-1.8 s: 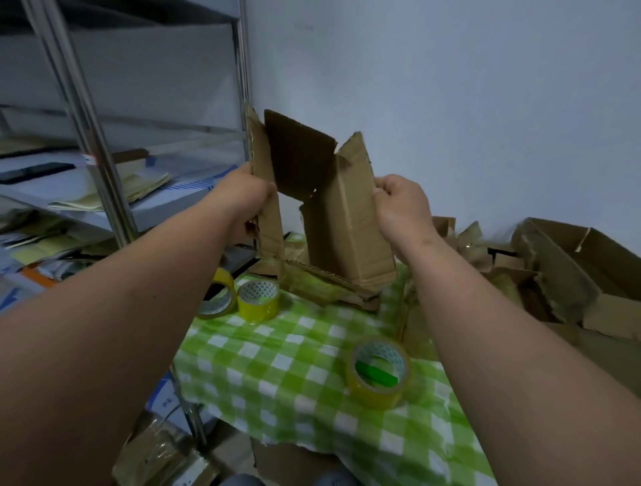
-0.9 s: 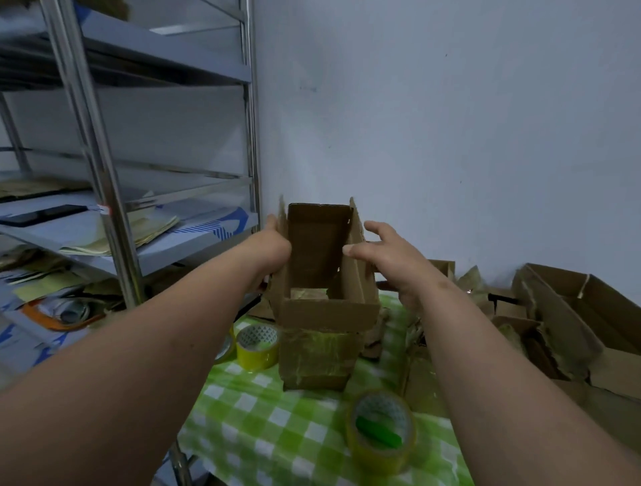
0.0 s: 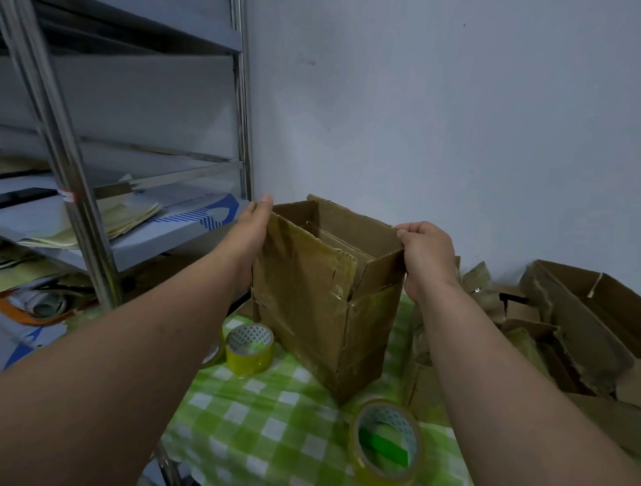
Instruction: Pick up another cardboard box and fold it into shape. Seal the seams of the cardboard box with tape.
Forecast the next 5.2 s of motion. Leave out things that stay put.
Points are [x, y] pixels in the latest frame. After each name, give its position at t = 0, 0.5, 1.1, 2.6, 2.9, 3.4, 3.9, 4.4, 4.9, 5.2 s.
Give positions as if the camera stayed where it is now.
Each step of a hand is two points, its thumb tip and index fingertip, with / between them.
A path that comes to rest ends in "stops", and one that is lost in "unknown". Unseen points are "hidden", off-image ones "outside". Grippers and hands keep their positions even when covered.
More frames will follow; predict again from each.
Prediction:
brown cardboard box: [325, 296] [327, 290] [324, 292] [327, 287] [326, 286] [333, 280] [326, 277] [329, 276] [320, 267] [310, 293]
yellow tape roll: [386, 444] [386, 444] [386, 444] [386, 444] [386, 444] [386, 444] [369, 442] [370, 433] [337, 278] [324, 240]
left hand: [267, 194]/[251, 208] [290, 205]/[273, 213] [288, 227]/[268, 231] [300, 236]/[301, 231] [295, 247]/[296, 233] [309, 250]/[307, 235] [310, 246]/[312, 240] [322, 260]/[311, 239] [307, 243]/[312, 245] [302, 232]/[309, 241]
right hand: [405, 236]/[394, 229] [409, 216]/[424, 222] [371, 236]/[388, 224] [363, 252]/[363, 254] [361, 257]/[365, 252] [371, 260]/[378, 254] [354, 380]/[365, 396] [371, 381]/[367, 374] [343, 231]/[337, 218] [333, 206]/[324, 189]

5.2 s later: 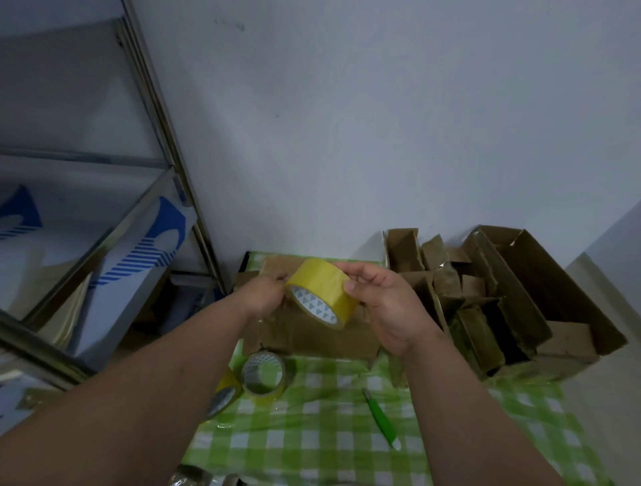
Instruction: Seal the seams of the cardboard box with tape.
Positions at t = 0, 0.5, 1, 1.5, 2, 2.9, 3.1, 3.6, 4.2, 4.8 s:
brown cardboard box: [311, 327] [319, 314] [318, 309] stops
yellow tape roll: [322, 292] [324, 255] [324, 252] [321, 256] [315, 261] [337, 255] [351, 252] [364, 268] [360, 274] [360, 277]
left hand: [294, 280]/[298, 279] [290, 243]/[296, 252] [319, 259]/[311, 234] [292, 243]/[292, 249] [264, 257]/[270, 262] [253, 262]/[258, 263] [246, 270]/[248, 264] [241, 271]/[244, 264] [247, 293]/[251, 293] [255, 288]/[261, 292]
right hand: [341, 286]/[328, 269] [334, 256]/[325, 243] [317, 256]/[314, 240] [309, 268]/[307, 240] [300, 263]/[320, 264] [331, 281]/[338, 263] [335, 274]/[347, 262] [344, 256]/[357, 267] [337, 265]/[358, 272] [336, 268]/[353, 279]

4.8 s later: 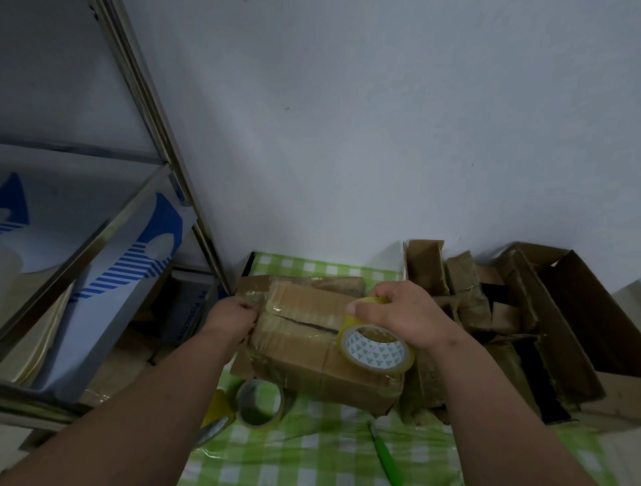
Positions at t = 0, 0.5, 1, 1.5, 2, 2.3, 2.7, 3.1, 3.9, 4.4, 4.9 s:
brown cardboard box: [320, 343] [322, 343] [327, 345] [337, 349] [344, 349] [350, 348] [350, 350] [353, 349] [349, 346] [339, 350] [323, 355]
yellow tape roll: [376, 339] [372, 337] [372, 334] [379, 331] [409, 326] [436, 336] [460, 354] [468, 378] [426, 384] [410, 386] [411, 387]
left hand: [254, 308]/[260, 313] [274, 303]/[270, 304] [315, 311]/[303, 282] [339, 318]/[317, 288] [349, 384]/[321, 286] [353, 384]/[322, 286] [350, 382]/[321, 289] [349, 382]/[321, 289] [371, 338]/[353, 295] [353, 341]/[337, 298] [262, 319]/[255, 321]
right hand: [346, 305]/[366, 317] [343, 297]/[360, 292] [359, 290]/[376, 311] [375, 297]/[386, 317] [393, 303]/[401, 309] [419, 307]/[420, 310] [426, 313]/[435, 318] [424, 340]/[443, 337] [406, 330]/[402, 340] [400, 339]/[394, 343] [398, 352]/[388, 350]

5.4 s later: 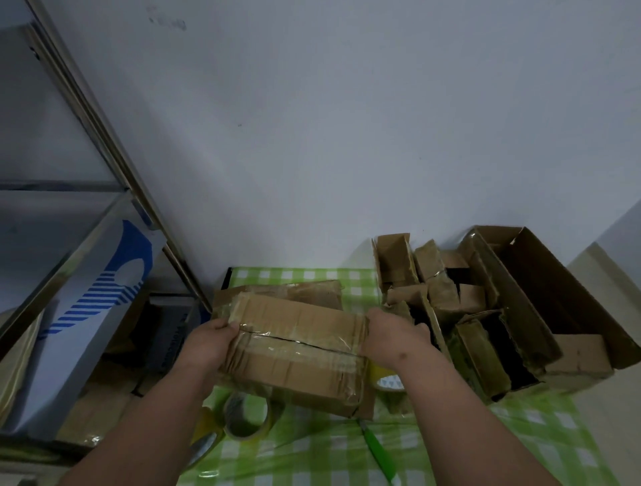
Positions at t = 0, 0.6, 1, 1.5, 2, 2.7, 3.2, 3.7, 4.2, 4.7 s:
brown cardboard box: [295, 353] [288, 308] [306, 309] [283, 298] [289, 303] [306, 305] [308, 309] [306, 307] [305, 305] [320, 303]
yellow tape roll: [388, 375] [377, 395] [345, 404] [320, 390] [316, 391] [316, 395] [313, 400] [307, 391] [306, 391] [317, 389]
left hand: [236, 322]/[235, 320] [263, 245]/[269, 243] [309, 283]/[300, 252] [313, 351]/[322, 298] [313, 353]/[320, 301] [322, 346]/[326, 302] [322, 354]/[326, 302] [313, 351]/[309, 306] [304, 352]/[276, 359] [307, 348]/[306, 361]
right hand: [367, 336]/[365, 329] [336, 350]/[360, 333] [334, 344]/[366, 349] [322, 367]/[350, 342] [313, 376]/[338, 349] [311, 389]/[310, 390] [316, 408]/[310, 406] [319, 407]/[306, 400] [318, 403]/[314, 399] [353, 421]/[364, 432]

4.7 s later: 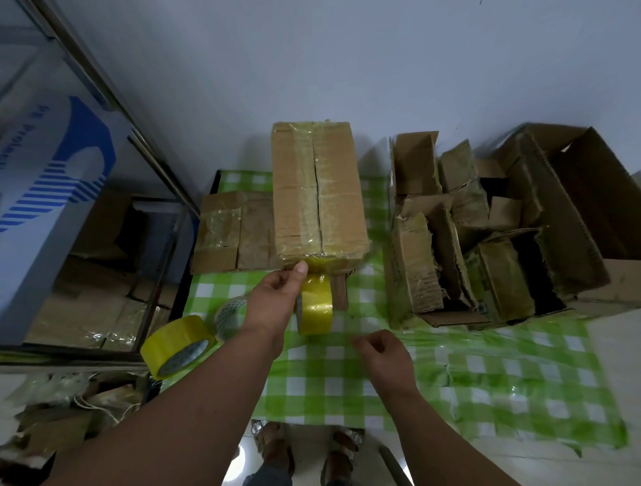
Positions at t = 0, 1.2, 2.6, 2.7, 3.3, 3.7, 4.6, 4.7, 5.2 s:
brown cardboard box: [319, 198] [321, 186] [321, 186] [321, 186] [321, 186] [321, 186] [308, 188] [311, 191] [324, 184]
yellow tape roll: [314, 305] [304, 313] [296, 308] [295, 309] [297, 318] [301, 315] [322, 315] [325, 308] [341, 284]
green utility knife: hidden [321, 282] [342, 287] [346, 296] hidden hidden hidden hidden [341, 327]
left hand: [304, 261]/[302, 276] [301, 268]/[301, 271] [301, 264]/[301, 271] [302, 269]/[302, 271] [305, 273]/[308, 273] [306, 271]/[303, 264] [298, 250]/[305, 202] [298, 251]/[309, 204] [293, 228]/[304, 203]
right hand: [352, 336]/[362, 345] [313, 278]/[315, 268] [341, 287]/[344, 285] [346, 296]/[347, 291] [309, 277]/[306, 278] [311, 273]/[306, 274] [321, 283]/[315, 288] [323, 275]/[318, 280] [338, 257]/[330, 254]

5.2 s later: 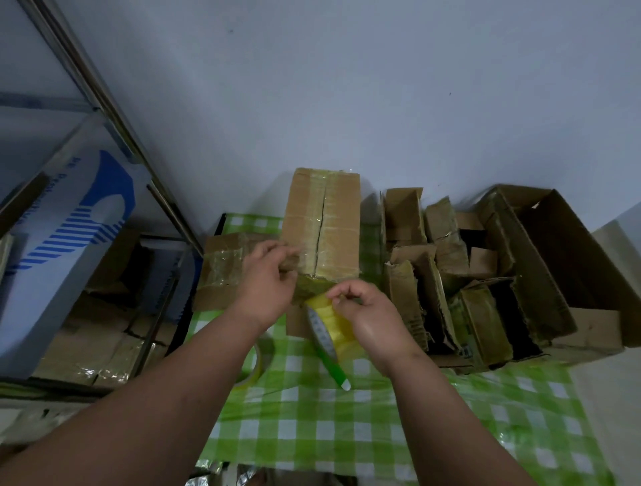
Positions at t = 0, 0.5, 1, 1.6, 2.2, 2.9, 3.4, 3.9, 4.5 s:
yellow tape roll: [334, 326] [338, 313] [341, 317] [323, 300] [349, 297] [402, 287] [414, 292] [398, 297] hidden
left hand: [291, 272]/[302, 250] [337, 274]/[323, 274] [333, 277]/[321, 278] [292, 258]/[283, 271] [257, 235]/[256, 247] [251, 249]/[246, 258] [257, 249]/[251, 256] [257, 257]/[250, 263] [271, 265]/[262, 270]
right hand: [332, 300]/[324, 298] [325, 277]/[318, 281] [341, 272]/[319, 266] [325, 297]/[342, 309] [367, 291]/[371, 297] [395, 253]/[406, 275] [401, 255]/[405, 268] [391, 263]/[378, 264] [351, 272]/[353, 281]

